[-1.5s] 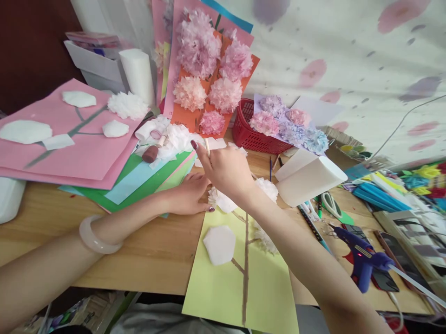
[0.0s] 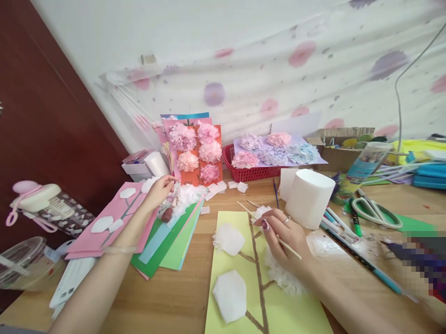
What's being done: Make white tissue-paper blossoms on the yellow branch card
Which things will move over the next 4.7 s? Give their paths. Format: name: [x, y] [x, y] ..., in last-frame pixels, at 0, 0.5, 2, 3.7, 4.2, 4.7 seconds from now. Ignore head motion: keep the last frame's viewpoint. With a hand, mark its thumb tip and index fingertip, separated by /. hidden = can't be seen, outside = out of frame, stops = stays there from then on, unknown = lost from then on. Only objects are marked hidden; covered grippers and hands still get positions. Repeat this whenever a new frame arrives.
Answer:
thin wooden stick: [269, 230] [266, 235] [264, 218] [257, 205] [261, 221] [270, 251]
left hand: [176, 184]/[179, 183] [188, 189]/[188, 189] [232, 223]/[227, 226] [221, 261]/[219, 219] [198, 217]/[204, 210] [199, 209]/[201, 211]
right hand: [267, 223]/[259, 230] [265, 227]/[258, 235] [265, 198]/[258, 221] [260, 188]/[258, 206] unknown

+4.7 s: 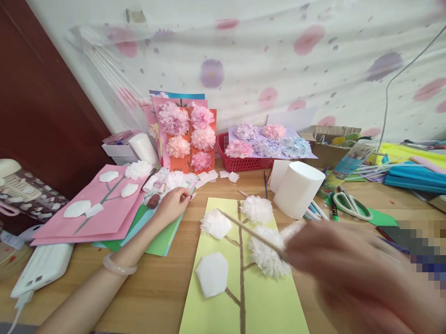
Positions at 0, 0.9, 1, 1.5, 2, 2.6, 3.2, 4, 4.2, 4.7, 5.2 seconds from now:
thin wooden stick: [261, 238] [257, 211] [258, 211] [257, 212] [251, 214] [249, 208] [228, 192] [261, 205] [259, 210] [261, 211] [250, 213]
small white tissue square: [190, 191] [218, 210] [220, 212] [218, 214] [212, 217] hidden hidden hidden hidden hidden hidden
left hand: [188, 197]/[190, 199] [213, 206]/[212, 210] [214, 212]/[213, 217] [213, 215]/[214, 220] [214, 228]/[216, 200] [213, 241]/[216, 196] [212, 242]/[217, 199] [188, 204]/[195, 196] [172, 183]/[175, 181] [184, 174]/[183, 164] [199, 209]/[193, 190]
right hand: [301, 251]/[278, 245] [253, 198]/[247, 215] [254, 198]/[248, 214] [254, 199]/[247, 215] [246, 201]/[242, 218] [242, 193]/[242, 209] [222, 175]/[228, 196] [270, 186]/[260, 206] [263, 190]/[256, 211] [260, 195]/[252, 216] [260, 194]/[251, 215]

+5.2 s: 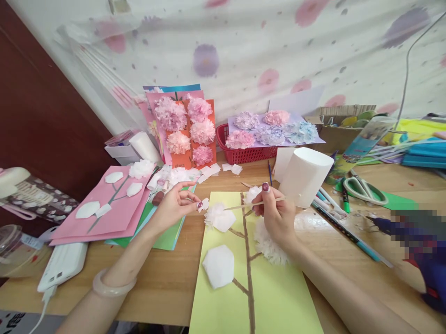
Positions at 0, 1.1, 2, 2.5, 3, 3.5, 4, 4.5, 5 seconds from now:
thin wooden stick: [254, 204] [250, 208] [236, 185] [229, 175] [265, 192] [253, 206] [253, 208] [255, 214] [262, 217]
small white tissue square: [204, 204] [217, 206] hidden hidden hidden hidden hidden hidden hidden
small white tissue square: hidden hidden hidden hidden hidden hidden [180, 161] [205, 210] [216, 208]
left hand: [202, 204]/[195, 185] [214, 206]/[212, 189] [214, 235]/[213, 197] [215, 236]/[214, 197] [203, 216]/[207, 200] [172, 167]/[173, 166] [179, 160]/[177, 162] [203, 206]/[201, 206] [213, 210]/[215, 213]
right hand: [263, 184]/[255, 207] [247, 195]/[243, 212] unknown

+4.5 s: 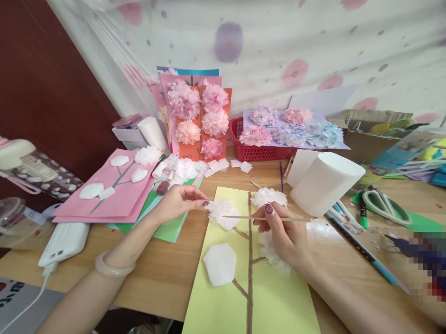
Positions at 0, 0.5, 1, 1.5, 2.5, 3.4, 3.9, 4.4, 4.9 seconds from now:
thin wooden stick: [266, 218] [274, 223] [261, 221] [256, 214] [243, 192] [265, 197] [257, 199] [267, 200] [259, 209]
small white tissue square: [211, 206] [222, 205] [220, 205] hidden hidden hidden hidden hidden hidden
small white tissue square: hidden hidden hidden hidden hidden hidden hidden [191, 176] [198, 207]
left hand: [209, 203]/[207, 202] [219, 207]/[220, 210] [218, 208]/[219, 199] [217, 236]/[220, 195] [218, 236]/[222, 195] [192, 180]/[194, 177] [189, 160]/[187, 161] [189, 171]/[187, 171] [203, 202]/[201, 202]
right hand: [266, 206]/[255, 222] [274, 210]/[261, 224] [256, 213]/[251, 221] [249, 204]/[247, 217] [238, 175]/[240, 196] [265, 184]/[258, 195] [266, 184]/[257, 196] [277, 187]/[264, 200] [265, 193]/[255, 209]

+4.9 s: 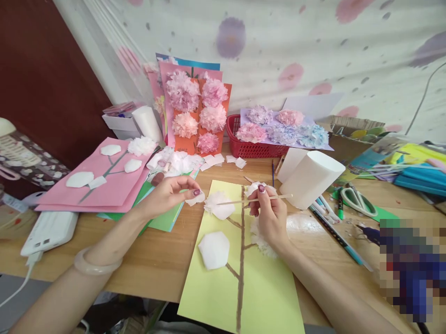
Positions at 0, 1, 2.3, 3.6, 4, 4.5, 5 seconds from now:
thin wooden stick: [254, 200] [252, 205] [245, 178] [235, 181] [275, 197] [270, 219] [264, 211]
small white tissue square: [196, 198] [216, 200] hidden hidden hidden hidden hidden
left hand: [201, 192]/[199, 193] [212, 202]/[215, 192] [216, 222]/[217, 189] [214, 221]/[216, 190] [214, 207]/[221, 196] [215, 203]/[220, 196] [213, 198]/[220, 196]
right hand: [260, 186]/[250, 201] [254, 195]/[244, 208] [245, 159]/[242, 179] [230, 165]/[231, 184] [274, 184]/[262, 199] [264, 211]/[255, 218] [259, 205]/[249, 211]

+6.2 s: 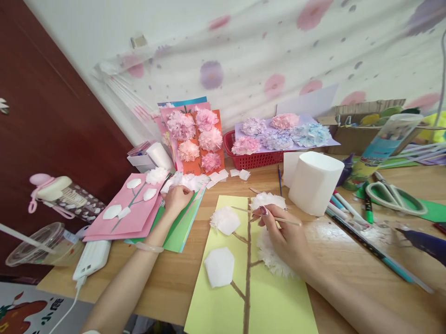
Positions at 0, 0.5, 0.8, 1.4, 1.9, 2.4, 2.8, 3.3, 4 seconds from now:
thin wooden stick: [266, 215] [268, 215] [270, 214] [276, 212] [270, 211] [267, 211] [262, 210] [260, 210] [223, 186]
small white tissue square: hidden [187, 197] [190, 195] [226, 201] [227, 211] [228, 214] hidden hidden hidden
left hand: [194, 191]/[191, 196] [199, 193]/[195, 196] [202, 193]/[197, 195] [225, 200]/[221, 200] [229, 208]/[226, 213] [229, 210]/[225, 210] [221, 235]/[217, 204] [225, 243]/[221, 205] [225, 244]/[222, 205]
right hand: [263, 210]/[257, 220] [267, 207]/[256, 218] [268, 206]/[257, 215] [277, 202]/[263, 214] [272, 198]/[260, 214] [268, 198]/[259, 215] [262, 200]/[255, 215] [260, 199]/[257, 212] [213, 177]/[223, 190]

